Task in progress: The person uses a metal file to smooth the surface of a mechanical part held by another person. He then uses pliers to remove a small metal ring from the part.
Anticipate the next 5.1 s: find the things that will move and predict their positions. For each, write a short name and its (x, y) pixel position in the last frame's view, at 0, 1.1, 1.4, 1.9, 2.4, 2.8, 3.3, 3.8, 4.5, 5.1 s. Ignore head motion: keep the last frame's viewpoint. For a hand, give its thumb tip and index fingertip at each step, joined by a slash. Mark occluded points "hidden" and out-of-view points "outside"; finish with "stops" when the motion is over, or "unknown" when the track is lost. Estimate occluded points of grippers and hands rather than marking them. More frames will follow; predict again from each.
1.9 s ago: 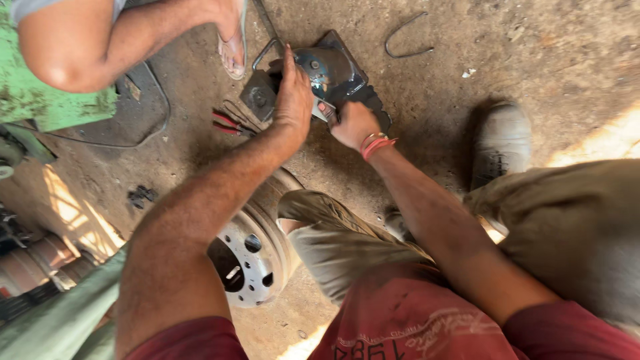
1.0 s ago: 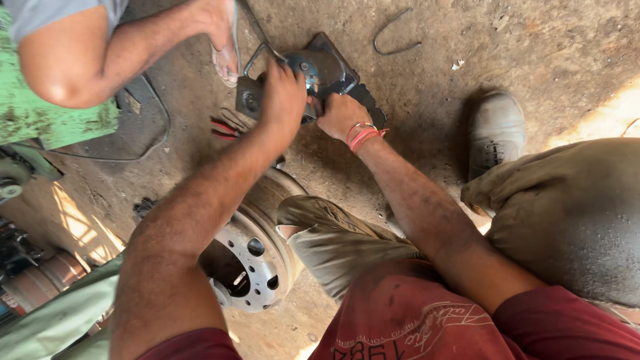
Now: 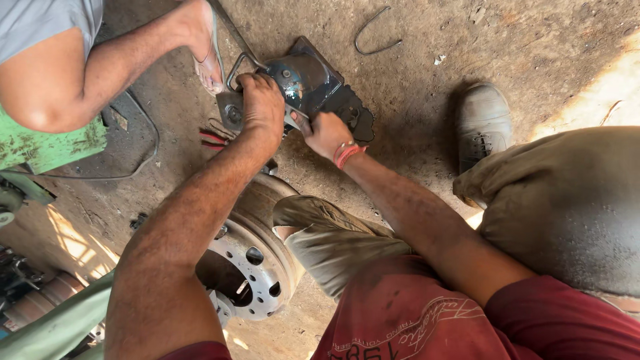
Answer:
flat metal file blade: (296, 119) (302, 107) (302, 111) (301, 107) (311, 114) (289, 112) hidden hidden (314, 93) hidden
blue hydraulic bottle jack: (293, 82) (295, 75) (293, 76) (291, 73) (291, 71) (278, 79) (281, 73) (283, 71) (299, 63) (286, 74)
left hand: (264, 105)/(261, 76) (288, 103)/(263, 71) (282, 114)/(256, 82) (276, 94)/(269, 71) (279, 76)/(275, 67) (253, 86)/(246, 68) (267, 69)/(257, 52) (300, 66)/(284, 44) (282, 63)/(271, 45) (269, 89)/(258, 70)
right hand: (292, 116)/(312, 131) (312, 109)/(321, 111) (307, 107)/(317, 114) (302, 103)/(321, 111) (294, 98)/(298, 98) (274, 112)/(285, 112) (274, 111)/(286, 110) (311, 89)/(316, 90) (318, 95)/(330, 93) (299, 101)/(311, 111)

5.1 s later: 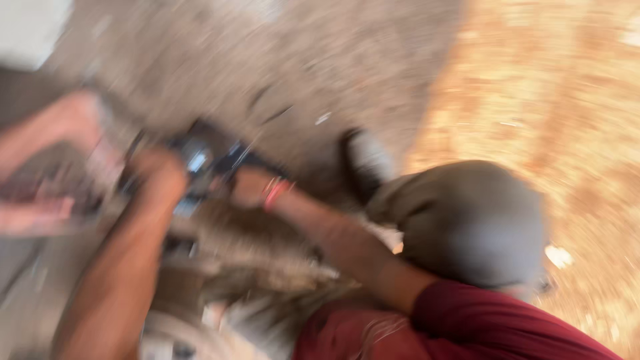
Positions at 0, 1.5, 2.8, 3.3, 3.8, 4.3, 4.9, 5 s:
blue hydraulic bottle jack: (195, 160) (171, 188) stops
left hand: (178, 177)/(163, 161) (254, 181)/(252, 175) (272, 176)/(271, 173) (276, 174)/(267, 169) (268, 173)/(262, 171) (263, 170)/(253, 165) stops
right hand: (212, 182)/(226, 190) (215, 157)/(241, 167) (219, 152)/(248, 163) (219, 150)/(248, 161) (218, 148)/(248, 160) (216, 147)/(249, 158) (215, 148)/(245, 159) (212, 149)/(244, 161)

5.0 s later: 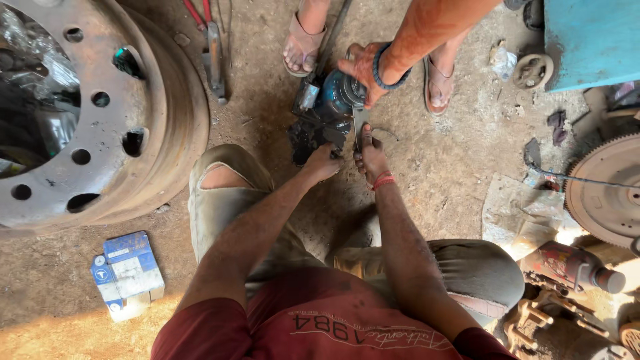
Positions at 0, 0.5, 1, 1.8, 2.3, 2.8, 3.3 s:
left hand: (345, 160)/(337, 147) (347, 160)/(332, 143) (338, 153)/(334, 144) (317, 135)/(296, 110) (309, 114)/(307, 88) (314, 97)/(301, 78) (313, 91)/(308, 72)

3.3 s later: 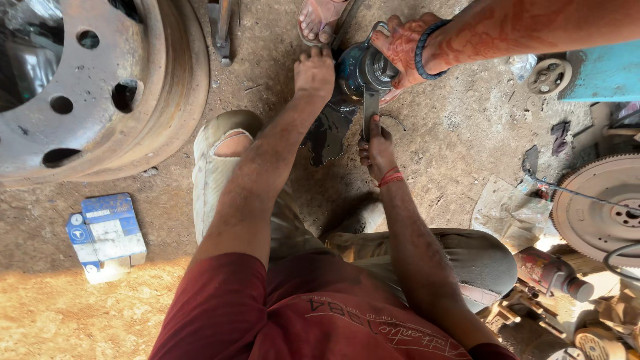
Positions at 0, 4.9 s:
flat metal file blade: (371, 114) (384, 109)
right hand: (378, 114)/(367, 134) (392, 109)/(384, 134)

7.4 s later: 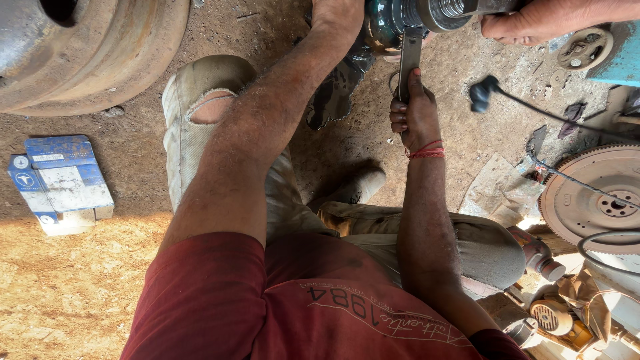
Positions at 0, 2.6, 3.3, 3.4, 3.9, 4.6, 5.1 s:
flat metal file blade: (409, 66) (385, 81) (320, 123) (309, 136) (296, 150) (317, 148) (317, 148)
blue hydraulic bottle jack: (390, 22) hidden (394, 5) (395, 5) (389, 15) (388, 16) (397, 5)
right hand: (420, 67)/(404, 97) (397, 82)/(386, 102) (322, 131)/(324, 125) (315, 140)/(313, 132) (298, 155)/(303, 156) (333, 136)/(334, 130) (390, 71)/(393, 74)

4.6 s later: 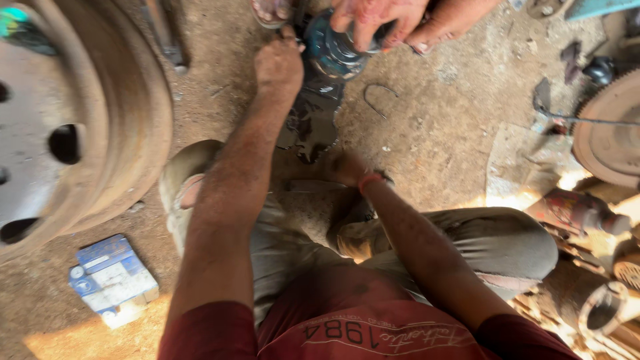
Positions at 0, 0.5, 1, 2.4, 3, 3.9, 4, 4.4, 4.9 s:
U-shaped bent metal wire: (378, 97) hidden hidden (357, 73) (340, 77) (358, 80) (358, 81) (371, 75) (351, 82)
left hand: (298, 43)/(284, 28) (306, 36)/(300, 27) (304, 35)/(298, 25) (341, 67)/(343, 78) (328, 55)/(321, 63) (348, 70)/(347, 76) (351, 69)/(349, 77) (360, 59)/(365, 78) (341, 66)/(344, 79)
right hand: (329, 163)/(328, 157) (362, 87)/(366, 88) (359, 81)/(368, 85) (370, 64)/(361, 76) (352, 68)/(340, 79) (372, 59)/(362, 73) (372, 59)/(363, 72) (375, 50)/(372, 58) (369, 54)/(363, 71)

